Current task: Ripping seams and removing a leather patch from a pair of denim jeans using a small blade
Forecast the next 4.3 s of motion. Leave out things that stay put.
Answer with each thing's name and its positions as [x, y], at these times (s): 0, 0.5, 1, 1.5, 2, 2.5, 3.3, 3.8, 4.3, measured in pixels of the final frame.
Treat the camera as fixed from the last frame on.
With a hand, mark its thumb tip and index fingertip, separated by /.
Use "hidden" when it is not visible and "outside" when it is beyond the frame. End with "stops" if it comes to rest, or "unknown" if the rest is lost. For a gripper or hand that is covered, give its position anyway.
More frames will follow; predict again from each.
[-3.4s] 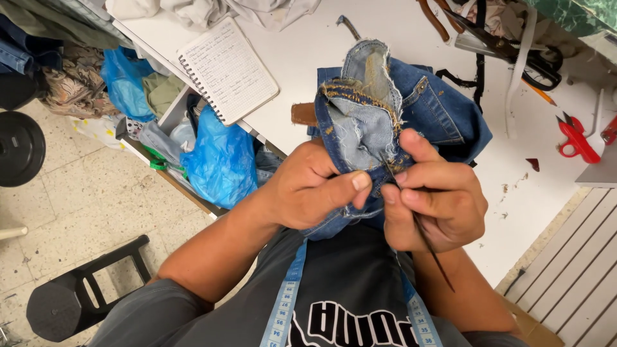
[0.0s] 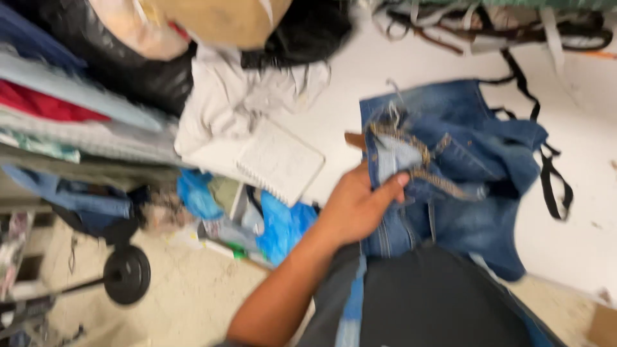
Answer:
blue denim jeans: [439, 173] [433, 164] [426, 143] [402, 139] [381, 147] [361, 159] [366, 165] [351, 168] [341, 165]
thin metal blade with red end: hidden [588, 214] [489, 233] [465, 231] [445, 235] [411, 238] [402, 180] [427, 237] [407, 256]
left hand: [403, 175]/[400, 195] [416, 187]/[419, 206] [409, 165]/[406, 191] [393, 171]/[378, 193] [369, 187]/[362, 208] [349, 198]/[352, 218] [347, 175]/[346, 185] [334, 164]/[341, 191] [331, 159]/[328, 193]

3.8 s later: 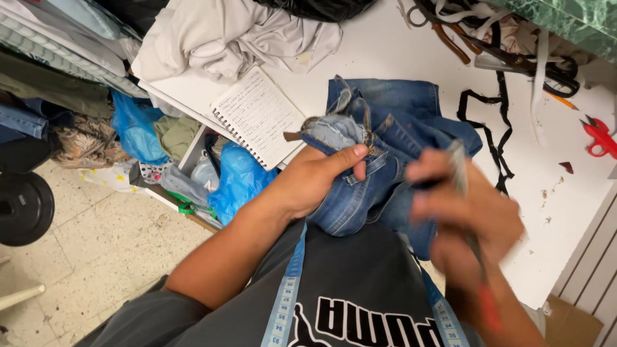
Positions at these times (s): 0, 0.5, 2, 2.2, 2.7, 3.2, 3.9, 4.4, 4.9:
blue denim jeans: [381, 154] [388, 150] [398, 144] [394, 146] [389, 168] [381, 162] [395, 140] stops
thin metal blade with red end: [473, 241] [452, 256] [449, 222] [433, 216] [425, 158] [466, 173] [431, 211] [441, 223] [465, 229]
left hand: [364, 145]/[362, 175] [383, 141]/[362, 175] [370, 178]/[359, 199] [369, 174]/[359, 196] [379, 155]/[363, 172] [365, 148]/[363, 180] [389, 154]/[368, 184] [386, 170]/[370, 199] [364, 168]/[358, 196]
right hand: [420, 226]/[408, 204] [411, 243]/[426, 219] [422, 197]/[437, 195] [412, 188]/[425, 191] [370, 148]/[400, 136] [422, 150]/[423, 135] [403, 180]/[414, 183] [416, 196]/[429, 195] [432, 210]/[442, 207]

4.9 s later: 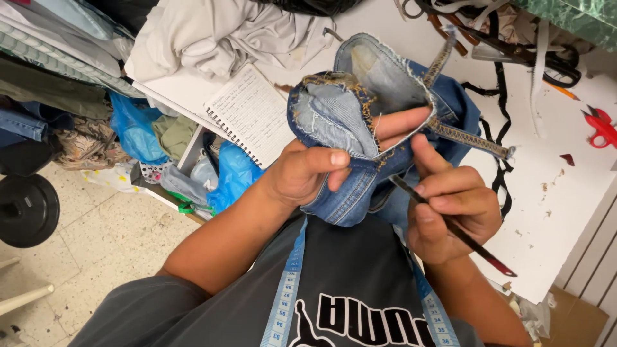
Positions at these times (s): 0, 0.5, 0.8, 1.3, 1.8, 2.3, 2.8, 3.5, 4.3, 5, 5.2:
blue denim jeans: [381, 135] [380, 133] [373, 149] [368, 143] [386, 126] [381, 121] [381, 125] [388, 131] [373, 147] [376, 123] [376, 126]
thin metal blade with red end: [451, 225] [411, 209] [418, 159] [396, 161] [430, 220] [420, 200] [435, 215] [432, 221] [412, 161] [425, 209] [417, 210]
left hand: [348, 165]/[344, 193] [351, 153]/[345, 184] [358, 169]/[358, 174] [351, 165]/[347, 192] [371, 151]/[369, 186] [372, 155]/[357, 196] [369, 160]/[347, 200] [357, 183]/[345, 212] [369, 154]/[329, 184] [348, 155]/[350, 188] [348, 166]/[343, 199]
right hand: [417, 206]/[428, 202] [385, 190]/[392, 189] [372, 164]/[402, 140] [356, 141]/[375, 145] [414, 201]/[398, 180] [391, 182]/[405, 179] [407, 191]/[420, 189] [411, 200]/[423, 199] [357, 137]/[387, 144] [386, 187]/[400, 176] [375, 185]/[399, 182]

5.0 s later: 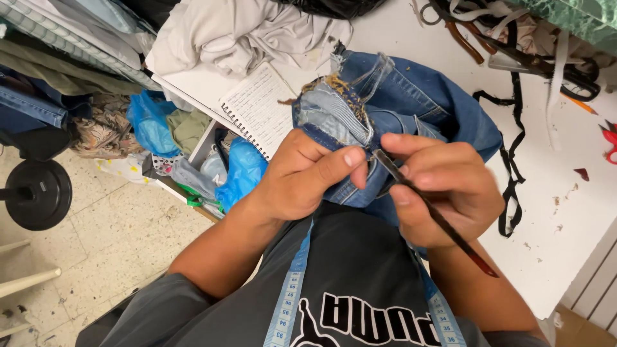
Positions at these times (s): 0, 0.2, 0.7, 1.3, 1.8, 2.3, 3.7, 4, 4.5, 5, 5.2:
blue denim jeans: [390, 125] [390, 128] [394, 135] [394, 137] [397, 135] [379, 160] [410, 129] [407, 130] [409, 139] [399, 146] [411, 131]
thin metal blade with red end: [434, 212] [426, 212] [450, 233] [441, 244] [434, 234] [421, 172] [449, 215] [473, 233] [481, 235] [486, 117] [518, 113]
left hand: [361, 153]/[361, 187] [362, 163]/[354, 196] [358, 180]/[348, 211] [350, 192]/[341, 217] [351, 189]/[346, 217] [362, 160]/[329, 177] [408, 155]/[387, 187] [393, 168]/[373, 196] [387, 169]/[398, 175] [403, 111]/[390, 95] [373, 141]/[368, 138]
right hand: [396, 188]/[411, 178] [386, 186]/[410, 184] [418, 211]/[440, 209] [412, 214]/[425, 218] [410, 212]/[421, 213] [364, 142]/[384, 142] [418, 179]/[439, 183] [447, 206]/[463, 208] [452, 204]/[467, 207] [433, 85]/[466, 87] [473, 79]/[507, 84]

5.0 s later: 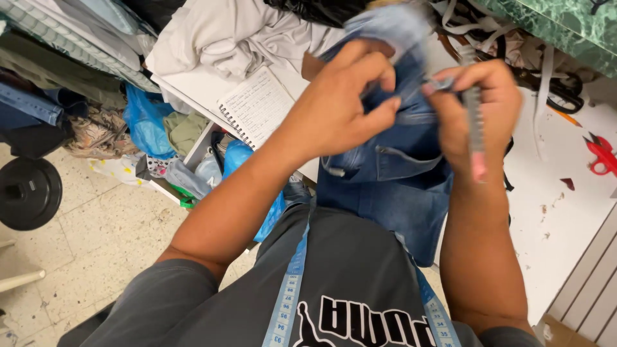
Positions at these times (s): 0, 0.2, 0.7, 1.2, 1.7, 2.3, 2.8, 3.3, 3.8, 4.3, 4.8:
blue denim jeans: [390, 145] [403, 132] [389, 147] [396, 161] [383, 166] [418, 186] [424, 139] [412, 133] [419, 126] [414, 127] [411, 132]
thin metal blade with red end: [473, 118] [504, 115] [462, 178] [483, 196] [456, 199] [489, 183] [484, 242] [482, 256] [473, 251] [471, 255] [477, 260]
left hand: [394, 110]/[381, 95] [366, 141]/[361, 138] [338, 153]/[342, 118] [371, 170]/[368, 145] [376, 197]/[368, 195] [425, 189]/[405, 185] [430, 151]/[435, 165] [452, 189]/[453, 194] [460, 190]/[463, 197] [461, 194]/[462, 203] [455, 203]/[458, 206]
right hand: [423, 86]/[454, 88] [461, 82]/[493, 87] [426, 151]/[449, 157] [442, 163]/[470, 176] [409, 188]/[432, 176] [451, 169]/[465, 144] [462, 208]/[464, 192] [462, 217]/[477, 223] [470, 225]/[475, 233] [472, 225]/[478, 232] [475, 229]/[483, 236]

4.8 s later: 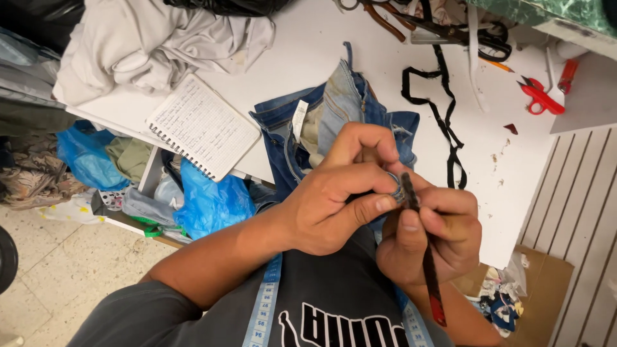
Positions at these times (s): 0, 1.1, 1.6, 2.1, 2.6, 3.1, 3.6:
blue denim jeans: [333, 130] [341, 157] [345, 175] [372, 204] [404, 181] [415, 170] [384, 181]
thin metal blade with red end: [424, 249] [420, 194] [362, 122] [412, 171] [502, 261] [492, 255] [487, 150]
left hand: [386, 201]/[394, 199] [334, 207]/[324, 204] [321, 193]/[308, 187] [366, 164]/[381, 170] [435, 236]/[429, 248] [457, 247]/[435, 253] [395, 209]/[391, 181]
right hand: [417, 217]/[426, 222] [351, 177]/[393, 188] [349, 158]/[373, 169] unknown

